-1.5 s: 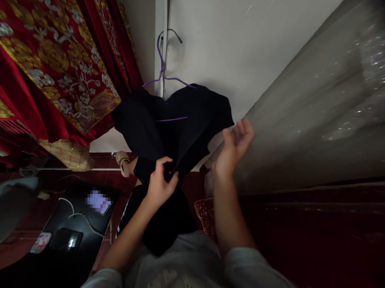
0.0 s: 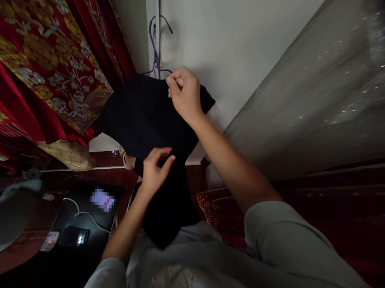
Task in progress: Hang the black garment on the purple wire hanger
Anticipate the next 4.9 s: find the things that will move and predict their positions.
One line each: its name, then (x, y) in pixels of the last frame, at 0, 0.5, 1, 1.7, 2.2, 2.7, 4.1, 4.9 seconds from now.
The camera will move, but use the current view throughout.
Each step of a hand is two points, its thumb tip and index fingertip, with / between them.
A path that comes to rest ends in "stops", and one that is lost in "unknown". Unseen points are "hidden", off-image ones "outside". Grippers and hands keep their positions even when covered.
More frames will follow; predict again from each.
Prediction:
black garment: (159, 144) (164, 144) (158, 154) (165, 174) (161, 159) (163, 161) (171, 134) (172, 134)
purple wire hanger: (156, 70) (156, 70) (156, 70) (156, 70) (156, 70) (168, 73) (156, 65) (148, 56)
left hand: (173, 154)/(172, 151) (166, 88)/(164, 91) (112, 139)/(119, 146) (162, 141)/(171, 151) (138, 144)/(135, 148) (115, 133)/(121, 133) (125, 94)/(131, 85) (130, 75)/(134, 68)
right hand: (165, 75)/(167, 84) (164, 87)/(165, 101) (167, 144)/(167, 150) (165, 156)/(163, 151) (164, 98)/(163, 101) (184, 110)/(192, 115) unknown

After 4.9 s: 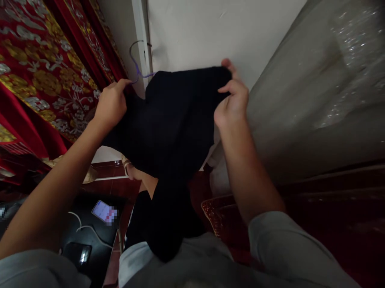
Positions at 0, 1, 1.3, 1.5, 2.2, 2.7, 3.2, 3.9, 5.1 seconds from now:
black garment: (168, 144) (155, 159) (155, 150) (149, 157) (153, 161) (154, 157) (155, 159) (157, 164) (156, 179)
purple wire hanger: (141, 78) (173, 78) (147, 78) (147, 87) (155, 90) stops
left hand: (126, 93)/(130, 87) (119, 133)/(134, 136) (126, 148)/(130, 147) (126, 165)/(123, 169) (125, 184)/(115, 180) (160, 174)/(162, 173) (159, 176)/(162, 176) (165, 186)/(162, 191) (114, 161)/(119, 166)
right hand: (215, 80)/(217, 64) (189, 123)/(201, 87) (175, 114)/(180, 79) (180, 124)/(178, 88) (165, 170)/(168, 174) (159, 169)/(166, 182) (162, 169)/(161, 181) (159, 94)/(155, 104) (172, 164)/(174, 176)

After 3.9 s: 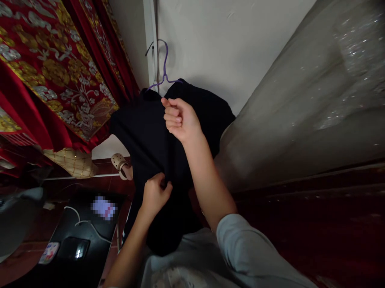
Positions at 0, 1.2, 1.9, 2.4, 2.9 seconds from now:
black garment: (161, 160) (159, 175) (163, 195) (161, 172) (164, 180)
purple wire hanger: (164, 83) (164, 83) (164, 83) (164, 83) (178, 85)
left hand: (168, 182)/(164, 188) (118, 156)/(123, 162) (153, 166)/(169, 168) (130, 167)/(129, 170) unknown
right hand: (166, 90)/(163, 101) (177, 161)/(177, 172) (171, 174)/(168, 172) (173, 113)/(166, 108) (195, 116)/(203, 123)

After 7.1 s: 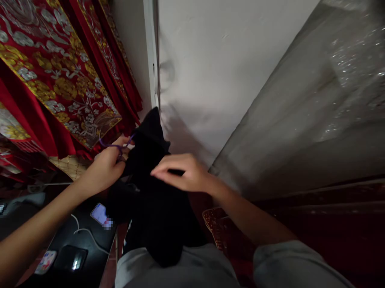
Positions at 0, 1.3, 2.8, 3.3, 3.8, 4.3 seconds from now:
black garment: (152, 188) (167, 160) (159, 155) (159, 161) (156, 157) (160, 163)
purple wire hanger: (122, 150) hidden (154, 101) stops
left hand: (126, 159)/(136, 147) (159, 160)/(158, 160) (170, 178)/(164, 161) (169, 179)/(169, 181) (168, 178)/(169, 182) (163, 113)/(159, 109)

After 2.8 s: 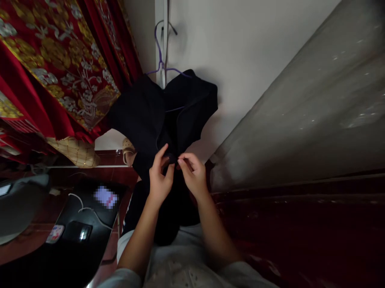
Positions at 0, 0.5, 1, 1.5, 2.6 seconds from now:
left hand: (173, 164)/(167, 146) (172, 165)/(172, 167) (171, 164)/(172, 167) (169, 89)/(166, 85) unknown
right hand: (178, 160)/(177, 160) (176, 163)/(174, 162) (165, 98)/(167, 104) (172, 71)/(174, 73) (168, 127)/(172, 132)

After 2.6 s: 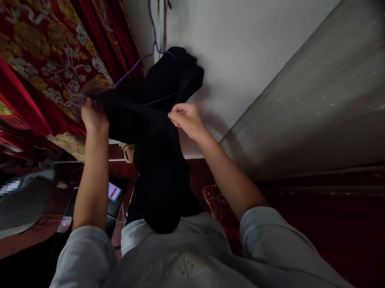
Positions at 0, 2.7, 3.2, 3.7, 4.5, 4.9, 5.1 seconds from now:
black garment: (156, 136) (168, 133) (167, 135) (164, 127) (164, 119) (168, 117) (174, 119)
purple wire hanger: (153, 60) (156, 61) (154, 56) (149, 47) (122, 38) (141, 21) (149, 18)
right hand: (167, 121)/(171, 126) (218, 79)/(215, 82) unknown

